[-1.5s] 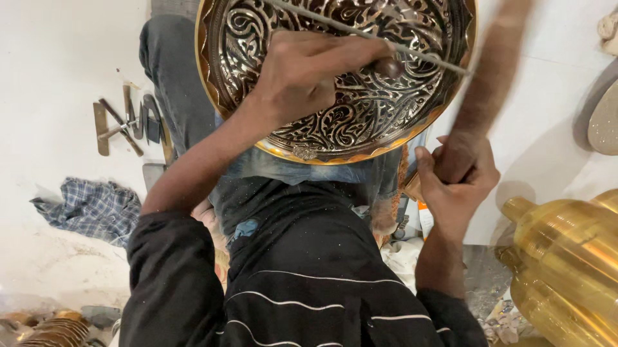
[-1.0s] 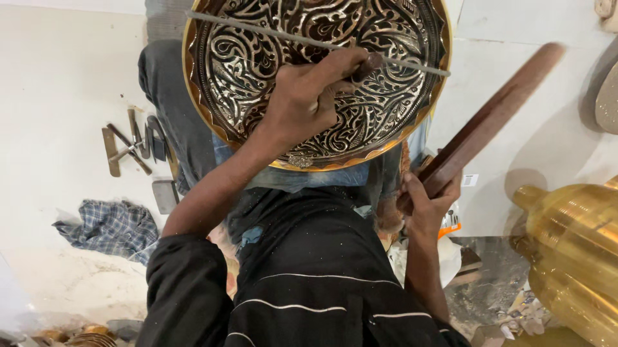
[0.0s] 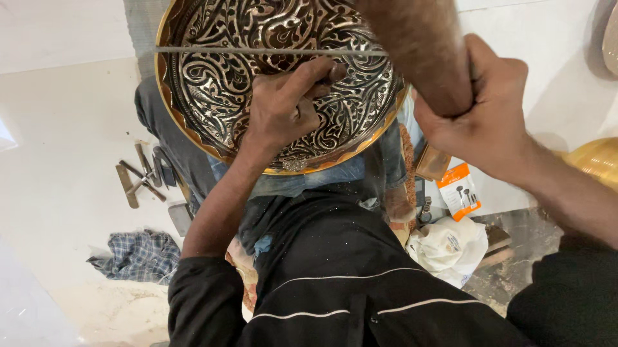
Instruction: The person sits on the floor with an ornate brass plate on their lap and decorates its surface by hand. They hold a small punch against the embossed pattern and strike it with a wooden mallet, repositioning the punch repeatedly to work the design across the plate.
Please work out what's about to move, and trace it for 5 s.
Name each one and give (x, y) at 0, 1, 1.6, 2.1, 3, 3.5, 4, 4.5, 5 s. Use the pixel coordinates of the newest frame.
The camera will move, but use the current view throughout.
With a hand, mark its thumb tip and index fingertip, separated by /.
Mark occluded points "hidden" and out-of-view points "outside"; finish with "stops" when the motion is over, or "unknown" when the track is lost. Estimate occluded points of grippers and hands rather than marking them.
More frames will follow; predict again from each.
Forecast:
wooden mallet stick: (420, 43) (386, 39) (323, 49) (455, 28) (460, 28) (397, 35) (461, 30) (370, 27) (327, 32)
left hand: (305, 85)/(326, 63) (302, 89)/(326, 56) (298, 90)/(322, 51) (302, 89)/(323, 61) (303, 88)/(323, 55) (302, 86)/(321, 54) (300, 85)/(321, 57) (297, 85)/(319, 50) (297, 84)/(317, 51)
right hand: (426, 103)/(444, 72) (431, 102)/(446, 78) (435, 97)/(453, 72) (436, 97)/(450, 68) (436, 96)/(454, 66) (442, 97)/(458, 73) (440, 91)/(465, 68) (431, 91)/(452, 69) (431, 89)/(446, 61)

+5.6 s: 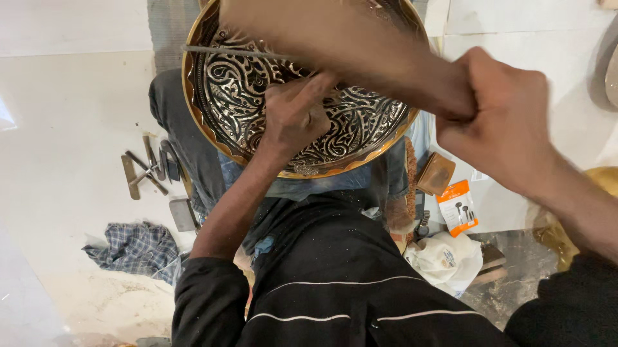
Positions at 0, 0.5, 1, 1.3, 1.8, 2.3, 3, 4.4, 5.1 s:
wooden mallet stick: (343, 46) (338, 50) (345, 39) (369, 41) (454, 41) (456, 86) (260, 59) (303, 50) (313, 71)
small dark metal punch: hidden hidden hidden hidden (281, 67) (317, 76) hidden hidden hidden
left hand: (311, 92)/(337, 60) (312, 92)/(337, 70) (310, 91)/(332, 61) (309, 90)/(331, 64) (297, 69)/(283, 48) (311, 79)/(316, 59) (297, 104)/(307, 93) (301, 91)/(313, 75) (299, 96)/(311, 90)
right hand: (441, 107)/(457, 84) (440, 104)/(457, 81) (441, 98)/(458, 80) (428, 100)/(454, 82) (420, 106)/(442, 96) (402, 165)/(422, 155) (428, 140)/(437, 99) (427, 131)/(434, 85) (425, 131)/(440, 87)

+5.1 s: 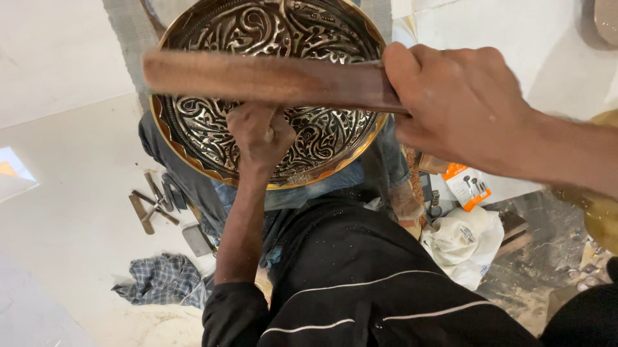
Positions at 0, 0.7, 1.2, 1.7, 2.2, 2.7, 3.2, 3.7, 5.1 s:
wooden mallet stick: (275, 81) (197, 52) (258, 88) (266, 56) (261, 57) (241, 46) (274, 48) (291, 60) (362, 38)
left hand: (273, 106)/(282, 98) (268, 106)/(275, 95) (269, 106)/(276, 95) (271, 96)/(279, 80) (271, 97)/(283, 81) (270, 105)/(281, 74) (271, 104)/(283, 79) (270, 102)/(291, 80) (279, 108)/(301, 79)
right hand: (401, 116)/(404, 69) (385, 116)/(379, 65) (390, 107)/(387, 62) (398, 103)/(395, 51) (401, 106)/(400, 61) (385, 111)/(385, 64) (403, 112)/(404, 68) (401, 113)/(404, 74) (398, 127)/(411, 102)

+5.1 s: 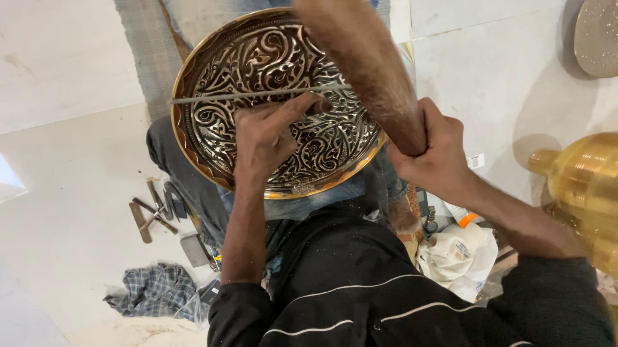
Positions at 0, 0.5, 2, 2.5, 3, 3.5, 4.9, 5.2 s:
wooden mallet stick: (367, 63) (387, 97) (489, 24) outside outside (419, 96) (408, 87) (419, 131)
small dark metal punch: (320, 105) (296, 114) (156, 216) (146, 195) (175, 190) (176, 187) (278, 101) (342, 97)
left hand: (288, 122)/(310, 97) (269, 121)/(288, 101) (164, 203)/(142, 195) (162, 188)/(141, 173) (187, 179)/(159, 167) (189, 179)/(162, 167) (284, 120)/(272, 90) (311, 115)/(343, 85)
right hand: (399, 144)/(411, 121) (395, 159)/(410, 148) (380, 90)/(402, 81) (409, 67)/(415, 48) (373, 86)/(392, 69) (350, 150)/(366, 138) (359, 163)/(370, 157) (373, 177)/(382, 171)

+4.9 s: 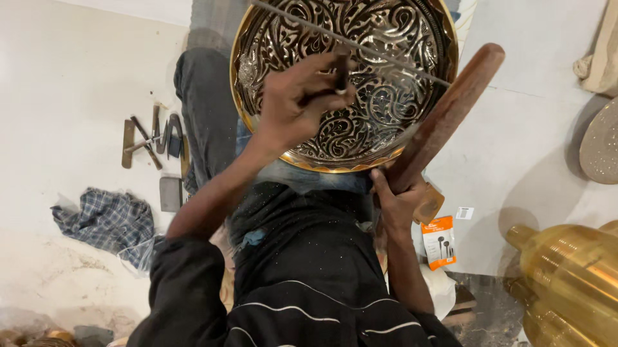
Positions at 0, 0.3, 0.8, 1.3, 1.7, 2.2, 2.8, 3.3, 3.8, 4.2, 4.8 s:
wooden mallet stick: (447, 118) (439, 162) (443, 141) (450, 142) (500, 141) (461, 116) (507, 165) (504, 172) (477, 160) (518, 171) (477, 135)
small dark metal punch: (342, 73) (397, 96) (400, 114) (401, 118) (406, 118) stops
left hand: (337, 94)/(344, 60) (359, 103)/(406, 84) (372, 106)/(407, 105) (372, 110)/(407, 108) (374, 103)/(416, 108) (374, 104)/(404, 104) (374, 102)/(408, 104) (372, 102)/(408, 106) (372, 100)/(410, 106) (376, 103)/(413, 109) (373, 101)/(406, 108)
right hand: (374, 171)/(386, 169) (381, 189)/(390, 187) (393, 186)/(406, 182) (416, 181)/(436, 192) (424, 176)/(439, 177) (420, 171)/(434, 172) (425, 166)/(454, 165) (425, 168)/(447, 165) (418, 169)/(428, 168) (424, 175)/(441, 177) (430, 173)/(447, 171)

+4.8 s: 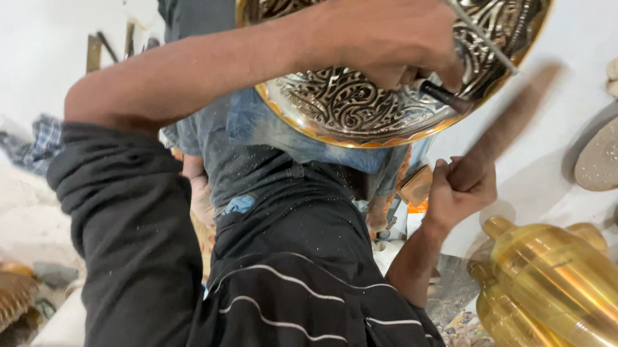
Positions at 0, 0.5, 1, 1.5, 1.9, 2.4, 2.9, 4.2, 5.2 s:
wooden mallet stick: (504, 127) (528, 197) (529, 200) (532, 191) (526, 186) (467, 169) (502, 173) (463, 135) (502, 151)
small dark metal punch: (445, 97) (444, 95) (444, 95) (444, 89) (437, 90) (427, 95) (424, 96) (432, 93) (435, 90)
left hand: (410, 70)/(449, 87) (408, 72)/(449, 84) (411, 69)/(446, 82) (400, 75)/(452, 78) (395, 74)/(448, 82) (376, 66)/(436, 77) (373, 65)/(434, 76) (379, 69)/(443, 74) (378, 69)/(448, 73)
right hand: (442, 160)/(461, 161) (445, 169)/(487, 165) (442, 171)/(463, 177) (451, 173)/(480, 169) (444, 177)/(462, 181) (435, 169)/(443, 180) (435, 167)/(440, 187) (446, 171)/(460, 178) (445, 164)/(460, 176)

